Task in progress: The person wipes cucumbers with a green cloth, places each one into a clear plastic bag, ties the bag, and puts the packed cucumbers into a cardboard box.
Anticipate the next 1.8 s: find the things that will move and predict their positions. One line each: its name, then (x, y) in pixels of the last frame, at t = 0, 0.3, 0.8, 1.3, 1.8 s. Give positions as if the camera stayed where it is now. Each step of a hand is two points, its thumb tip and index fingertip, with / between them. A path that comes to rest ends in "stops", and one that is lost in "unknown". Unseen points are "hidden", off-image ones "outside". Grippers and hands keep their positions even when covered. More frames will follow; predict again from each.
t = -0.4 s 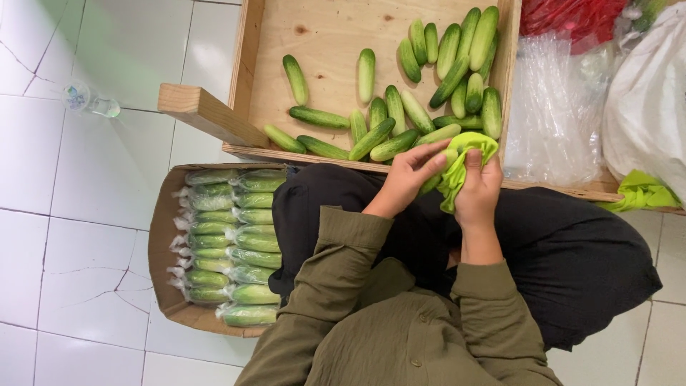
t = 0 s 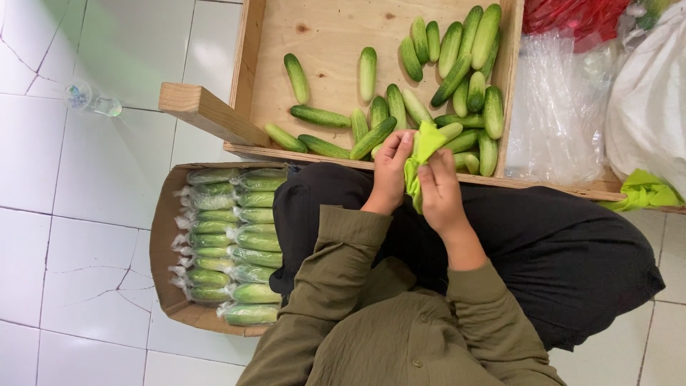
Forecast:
lime green cloth: (422, 155) (404, 172) (429, 155) (416, 201) (439, 171)
green cucumber: (416, 163) (404, 150) (422, 157) (416, 154) (408, 162)
left hand: (405, 133)/(417, 131) (388, 131)/(403, 127) (415, 132)/(427, 133) (407, 126)/(410, 133) (404, 135)/(401, 140)
right hand: (425, 163)/(419, 137) (409, 182)/(402, 166) (433, 155)/(433, 126) (427, 166)/(420, 193) (435, 172)/(453, 157)

